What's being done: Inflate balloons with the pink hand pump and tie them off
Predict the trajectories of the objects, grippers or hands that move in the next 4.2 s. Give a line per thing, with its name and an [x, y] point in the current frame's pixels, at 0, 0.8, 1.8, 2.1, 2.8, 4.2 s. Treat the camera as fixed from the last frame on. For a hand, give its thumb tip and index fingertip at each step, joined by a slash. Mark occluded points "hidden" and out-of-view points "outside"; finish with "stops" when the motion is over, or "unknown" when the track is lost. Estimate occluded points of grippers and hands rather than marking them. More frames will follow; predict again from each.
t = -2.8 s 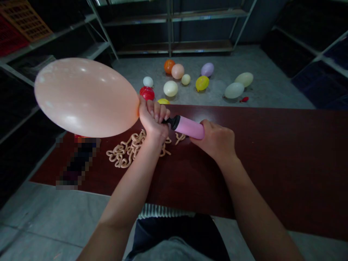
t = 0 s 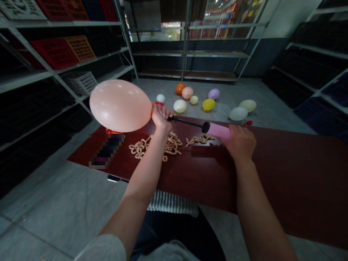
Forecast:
peach balloon: [121, 106] [135, 103] [115, 112] [106, 112] [121, 105] [112, 105]
pink hand pump: [216, 130] [200, 131] [212, 130] [209, 131] [198, 131] [204, 131]
left hand: [150, 100]/[160, 114] [163, 103]/[172, 117] [147, 104]/[155, 117] [141, 102]/[153, 117] [155, 104]/[167, 120] [147, 102]/[159, 117]
right hand: [223, 133]/[226, 130] [202, 138]/[209, 133] [218, 134]/[221, 128] [212, 134]/[215, 130] [202, 135]/[206, 128] [209, 136]/[212, 131]

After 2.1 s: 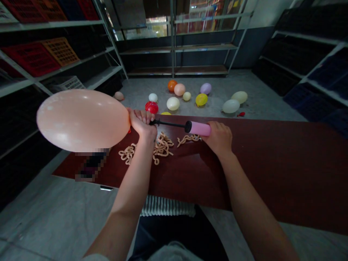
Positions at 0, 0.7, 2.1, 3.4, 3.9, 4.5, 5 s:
peach balloon: [84, 120] [99, 111] [88, 113] [84, 114] [93, 105] [103, 109] [87, 115]
pink hand pump: [198, 128] [187, 130] [193, 129] [202, 129] [186, 134] [187, 130] [204, 127]
left hand: [124, 106]/[139, 120] [138, 106]/[153, 122] [130, 105]/[145, 120] [124, 106]/[139, 118] [137, 102]/[148, 121] [141, 105]/[151, 120] [127, 104]/[139, 119]
right hand: [202, 131]/[206, 126] [193, 133]/[196, 125] [199, 134]/[202, 128] [207, 133]/[213, 127] [190, 141]/[196, 136] [191, 135]/[196, 128] [210, 130]/[213, 124]

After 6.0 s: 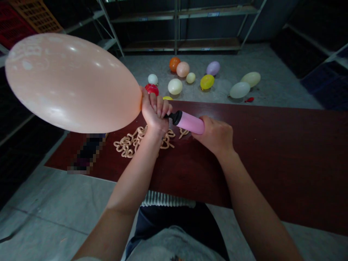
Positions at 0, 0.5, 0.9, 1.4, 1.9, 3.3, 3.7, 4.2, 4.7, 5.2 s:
peach balloon: [75, 83] [77, 100] [55, 103] [80, 91] [70, 90] [93, 89] [79, 86] [72, 102] [61, 99] [91, 86]
pink hand pump: [190, 123] [197, 119] [209, 118] [192, 124] [189, 120] [192, 124] [191, 122] [196, 119] [205, 120] [191, 125]
left hand: [138, 86]/[152, 108] [120, 92]/[141, 106] [108, 86]/[132, 104] [126, 84]/[145, 109] [129, 89]/[148, 108] [132, 83]/[148, 109] [134, 89]/[151, 110] [125, 91]/[138, 107] [109, 88]/[136, 103] [141, 87]/[152, 111]
right hand: [195, 129]/[200, 123] [203, 122]/[209, 115] [216, 121]/[221, 114] [197, 131]/[203, 124] [194, 126]/[200, 120] [197, 131]/[202, 125] [196, 127]/[201, 122] [204, 122]/[209, 113] [208, 123]/[214, 117] [195, 132]/[201, 126]

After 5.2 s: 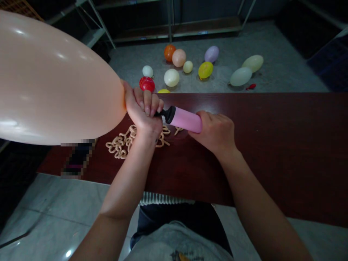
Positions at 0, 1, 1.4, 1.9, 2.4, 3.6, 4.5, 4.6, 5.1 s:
peach balloon: [54, 83] [14, 105] [27, 80] [57, 83] [50, 97] [39, 82] [15, 106] [17, 104] [55, 76]
pink hand pump: [185, 120] [201, 114] [189, 120] [185, 119] [194, 116] [187, 118] [204, 114] [202, 114] [186, 120]
left hand: [122, 80]/[139, 108] [93, 87]/[118, 103] [101, 80]/[129, 103] [121, 83]/[142, 104] [104, 84]/[128, 102] [123, 85]/[141, 107] [87, 80]/[119, 103] [83, 74]/[119, 102] [121, 79]/[140, 107]
right hand: [192, 127]/[198, 120] [209, 116]/[215, 108] [196, 127]/[202, 120] [191, 126]/[197, 117] [202, 117]/[207, 109] [193, 124]/[198, 117] [212, 116]/[218, 110] [210, 117]/[216, 111] [192, 127]/[197, 119]

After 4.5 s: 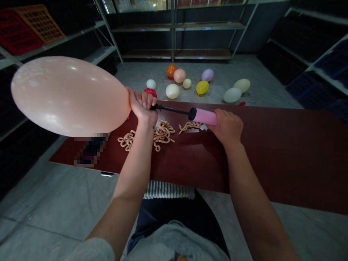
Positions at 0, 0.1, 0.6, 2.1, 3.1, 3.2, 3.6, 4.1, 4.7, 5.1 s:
peach balloon: [71, 96] [75, 95] [107, 79] [92, 89] [80, 97] [80, 102] [74, 96] [106, 83] [82, 98] [62, 100]
pink hand pump: [203, 116] [202, 116] [189, 120] [194, 118] [198, 117] [202, 116] [206, 116] [190, 121] [190, 117] [206, 117]
left hand: [120, 84]/[139, 103] [120, 80]/[139, 102] [145, 85]/[155, 107] [126, 82]/[144, 105] [126, 90]/[145, 105] [125, 91]/[141, 105] [121, 85]/[136, 103] [143, 88]/[155, 107] [131, 92]/[149, 106] [118, 86]/[139, 105]
right hand: [209, 120]/[214, 116] [207, 121]/[212, 117] [193, 128]/[197, 122] [198, 125]/[203, 120] [204, 120]/[207, 115] [210, 119]/[212, 114] [209, 120]/[214, 115] [193, 128]/[198, 122] [195, 122]/[200, 117] [210, 120]/[214, 115]

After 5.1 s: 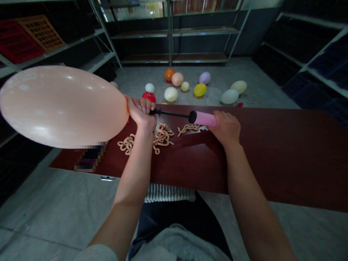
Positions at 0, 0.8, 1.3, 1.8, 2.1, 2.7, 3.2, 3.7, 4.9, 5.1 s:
peach balloon: [64, 107] [102, 93] [94, 105] [86, 113] [79, 113] [95, 105] [77, 104] [21, 66] [64, 77] [33, 80]
pink hand pump: [203, 119] [189, 123] [188, 122] [206, 119] [199, 121] [186, 121] [184, 124] [187, 124] [183, 124] [183, 125]
left hand: [117, 92]/[138, 109] [142, 93]/[156, 113] [139, 97]/[152, 112] [132, 98]/[143, 112] [131, 95]/[146, 112] [143, 96]/[155, 114] [127, 94]/[134, 107] [110, 71]/[120, 91] [134, 89]/[133, 100] [117, 83]/[117, 97]
right hand: [208, 122]/[212, 117] [192, 130]/[197, 125] [194, 126]/[198, 121] [213, 121]/[216, 116] [205, 125]/[208, 121] [193, 126]/[195, 122] [193, 126]/[193, 123] [191, 129]/[193, 126] [190, 129]/[191, 127] [189, 129]/[191, 127]

